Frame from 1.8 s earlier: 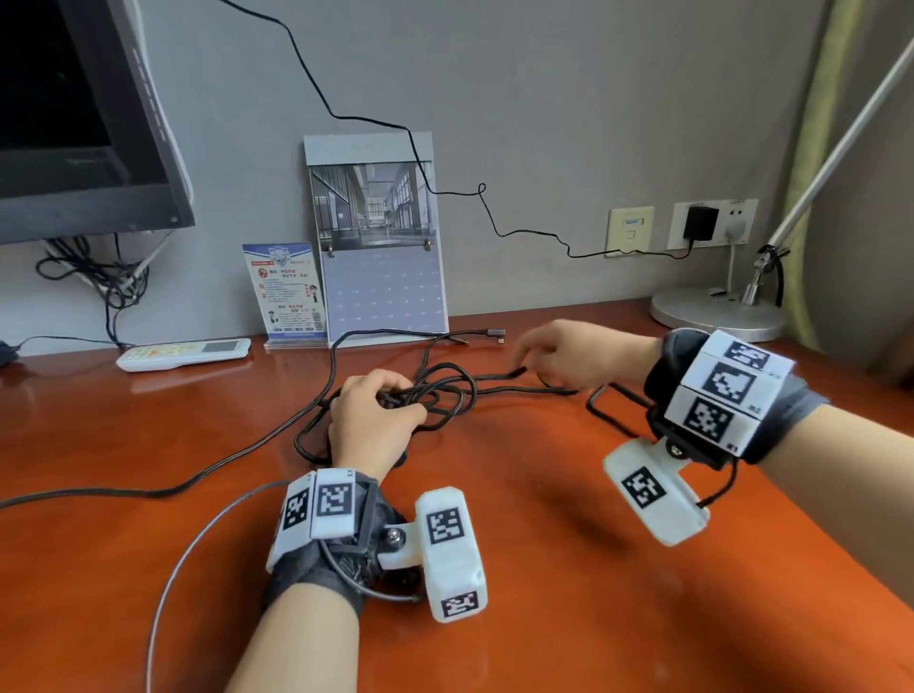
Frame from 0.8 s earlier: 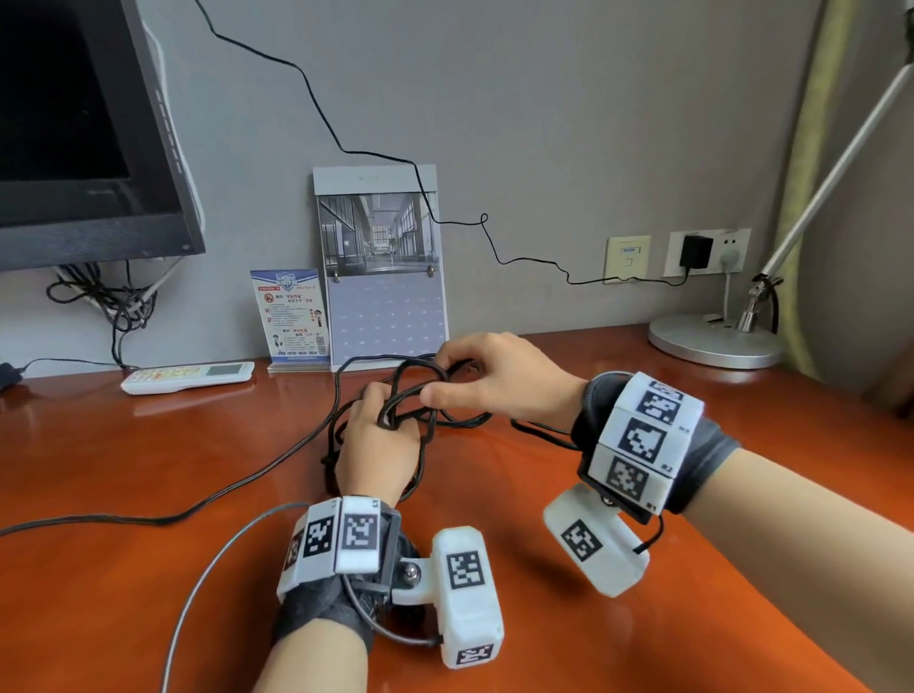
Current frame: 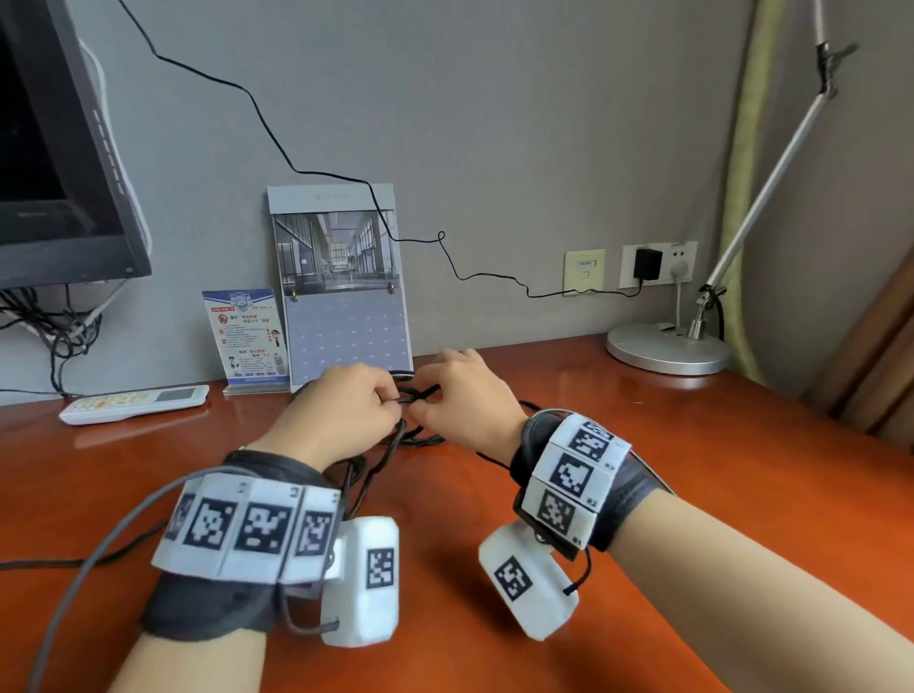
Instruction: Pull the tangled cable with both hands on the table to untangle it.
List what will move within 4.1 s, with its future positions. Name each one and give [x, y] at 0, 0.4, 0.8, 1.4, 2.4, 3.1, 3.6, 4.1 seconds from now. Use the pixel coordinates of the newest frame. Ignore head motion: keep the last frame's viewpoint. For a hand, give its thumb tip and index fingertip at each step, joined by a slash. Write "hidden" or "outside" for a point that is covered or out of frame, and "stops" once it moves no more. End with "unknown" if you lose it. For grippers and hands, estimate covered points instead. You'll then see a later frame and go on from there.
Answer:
tangled black cable: [406, 414] [404, 400] [419, 418] [419, 422] [426, 411] [448, 411] [437, 412] [436, 422]
left hand: [395, 400]/[397, 414] [370, 349]/[381, 351] [396, 340]/[416, 363] [405, 340]/[450, 323] [392, 301]/[404, 311] [278, 308]/[279, 314] [448, 348]/[460, 358] [443, 366]/[447, 375]
right hand: [410, 396]/[404, 390] [455, 372]/[446, 372] [477, 387]/[459, 382] [479, 388]/[472, 389] [501, 367]/[496, 356] [532, 345]/[515, 344] [492, 328]/[471, 323] [488, 328]/[469, 325]

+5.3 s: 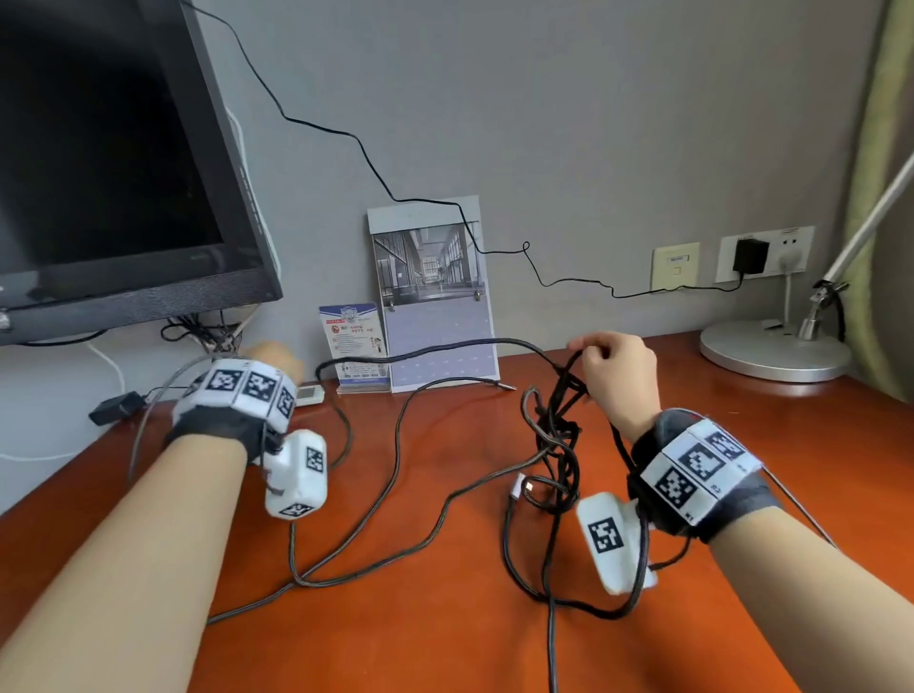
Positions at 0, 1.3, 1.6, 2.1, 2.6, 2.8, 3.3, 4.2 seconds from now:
tangled black cable: [557, 436] [548, 429] [557, 435] [573, 438] [556, 431] [556, 438] [560, 437] [546, 451]
left hand: [292, 365]/[294, 377] [498, 292]/[466, 297] [394, 273]/[368, 284] [244, 317]/[250, 335] [499, 339]/[524, 320] [524, 348]/[561, 355] [544, 369]/[553, 378] [442, 236]/[449, 233]
right hand: [603, 351]/[568, 347] [585, 346]/[553, 342] [613, 356]/[582, 350] [643, 367]/[615, 357] [606, 344]/[576, 337] [607, 341]/[582, 336] [615, 343]/[587, 340] [601, 376]/[570, 376]

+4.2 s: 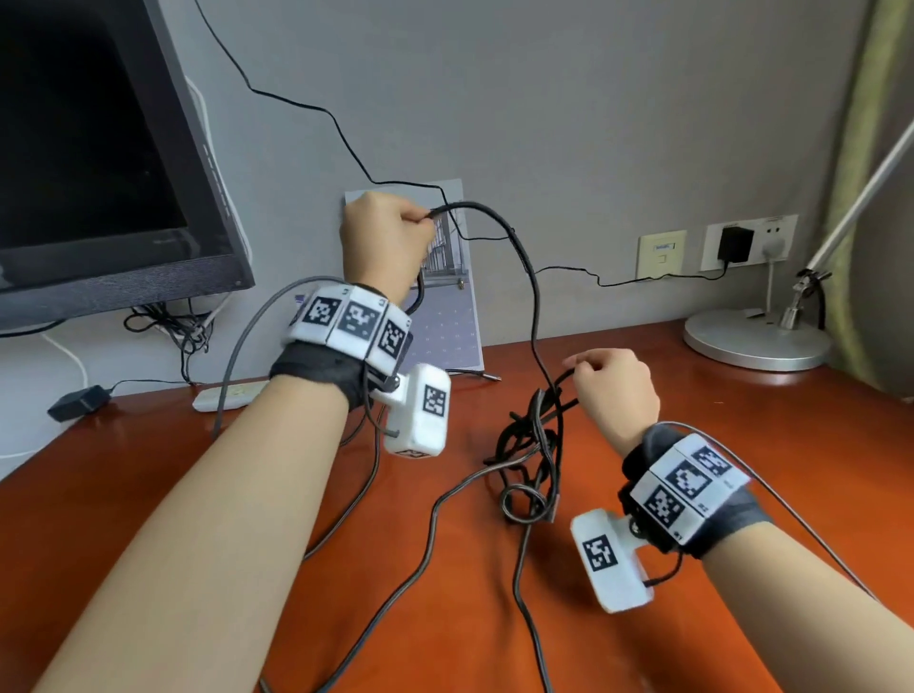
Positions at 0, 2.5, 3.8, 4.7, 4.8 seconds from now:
tangled black cable: [531, 446] [524, 458] [511, 395] [525, 412] [519, 412]
left hand: [422, 220]/[430, 217] [248, 342]/[243, 350] [451, 296]/[473, 321] [435, 397]/[440, 415] [448, 408]/[449, 419]
right hand: [588, 368]/[556, 367] [579, 388]/[547, 381] [531, 364]/[523, 369] [487, 347]/[475, 376] [492, 339]/[482, 364]

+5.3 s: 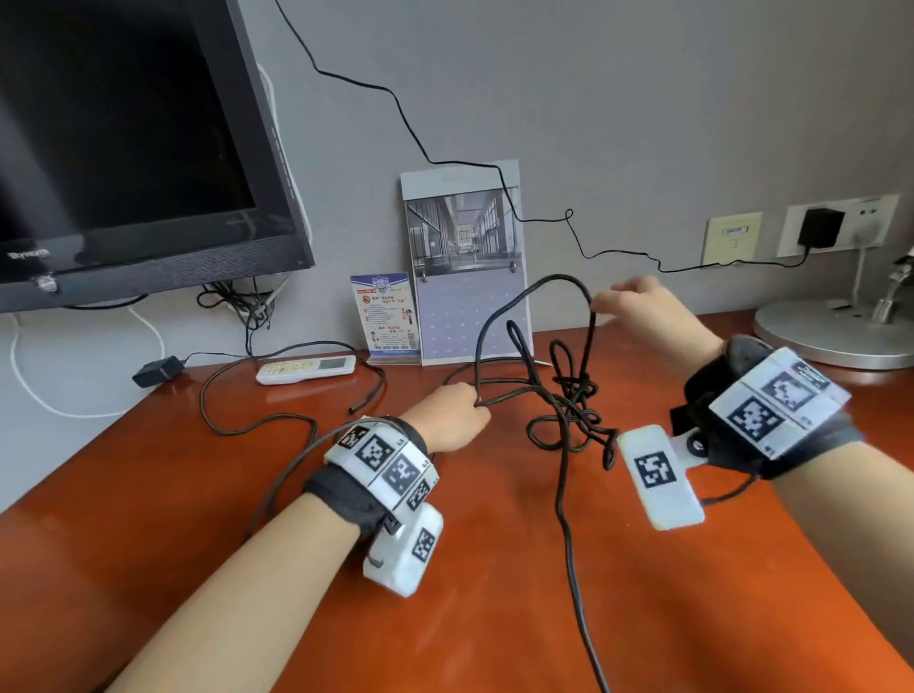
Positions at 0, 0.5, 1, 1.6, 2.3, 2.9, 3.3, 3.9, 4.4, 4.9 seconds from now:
tangled black cable: [568, 400] [568, 410] [519, 416] [537, 428] [533, 437] [514, 443] [497, 455] [473, 440] [479, 437] [481, 446]
left hand: [483, 408]/[478, 427] [496, 386]/[480, 402] [481, 364]/[485, 376] [497, 403]/[494, 422] [494, 391]/[500, 398] [480, 410]/[495, 404] [472, 398]/[493, 404] [431, 409]/[434, 424] [457, 386]/[469, 400] [460, 398]/[480, 408]
right hand: [590, 299]/[597, 294] [502, 307]/[492, 316] [649, 222]/[642, 219] [574, 302]/[500, 270] [529, 394]/[504, 389] [576, 352]/[523, 309] [500, 410]/[509, 388] [711, 241]/[716, 257] [549, 318]/[512, 284] [493, 352]/[487, 347]

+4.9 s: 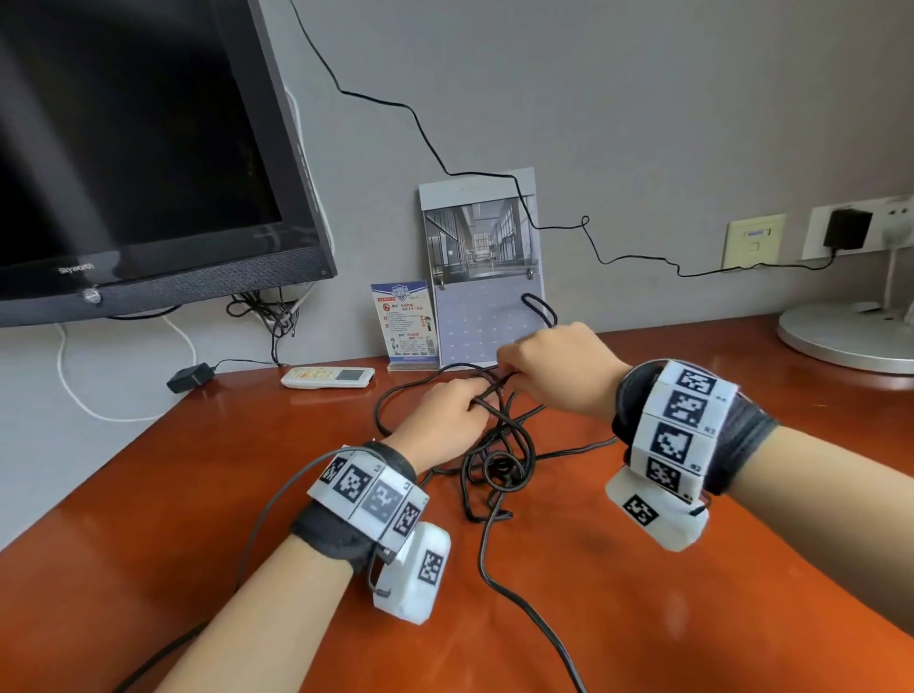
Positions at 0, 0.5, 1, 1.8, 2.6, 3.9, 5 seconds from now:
tangled black cable: [500, 450] [495, 445] [506, 445] [517, 450] [508, 442] [475, 444] [486, 462]
left hand: [479, 403]/[499, 412] [466, 403]/[490, 410] [485, 392]/[516, 401] [492, 398]/[514, 405] [474, 392]/[510, 372] [446, 474]/[477, 460] [443, 480]/[446, 482]
right hand: [511, 357]/[505, 353] [691, 181]/[687, 207] [653, 320]/[655, 237] [639, 237]/[641, 265] [569, 340]/[554, 355] [540, 435]/[536, 446] [515, 478]/[499, 478]

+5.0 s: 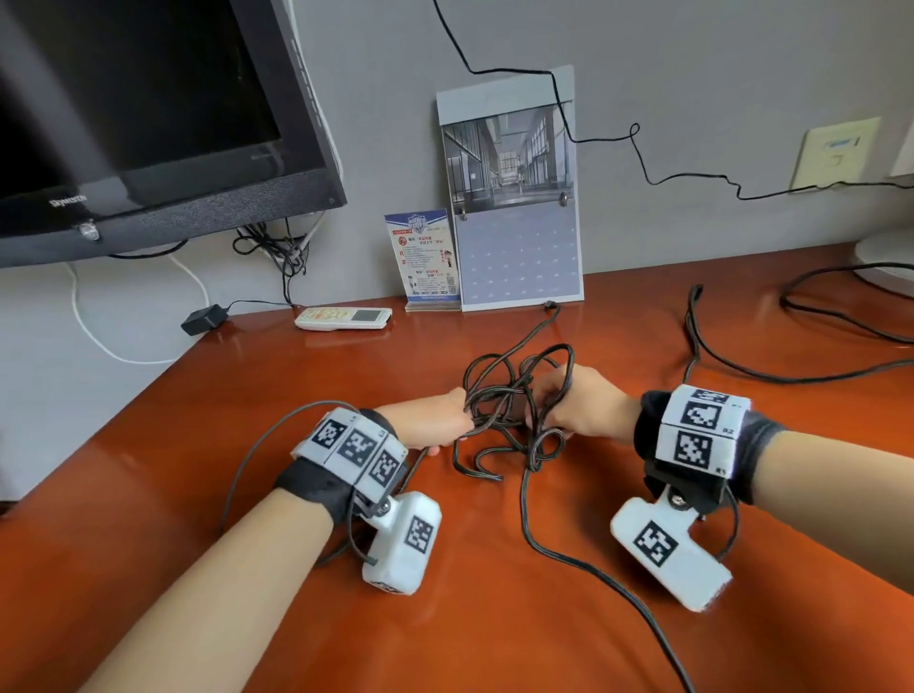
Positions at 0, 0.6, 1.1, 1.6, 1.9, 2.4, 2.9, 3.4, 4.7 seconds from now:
tangled black cable: [514, 407] [521, 415] [527, 415] [530, 423] [528, 428] [547, 424] [558, 431] [524, 371] [548, 320]
left hand: [468, 426]/[471, 427] [472, 425]/[465, 421] [466, 426]/[456, 420] [495, 409]/[486, 432] [484, 415]/[472, 427] [483, 418]/[472, 431] [518, 409]/[510, 409] [482, 346]/[471, 335] [506, 296]/[493, 278]
right hand: [545, 424]/[529, 424] [558, 438]/[558, 436] [592, 402]/[605, 413] [487, 383]/[476, 388] [491, 350]/[504, 341] [566, 333]/[525, 340] [527, 387]/[521, 390] [648, 182]/[646, 179] [612, 180]/[629, 185]

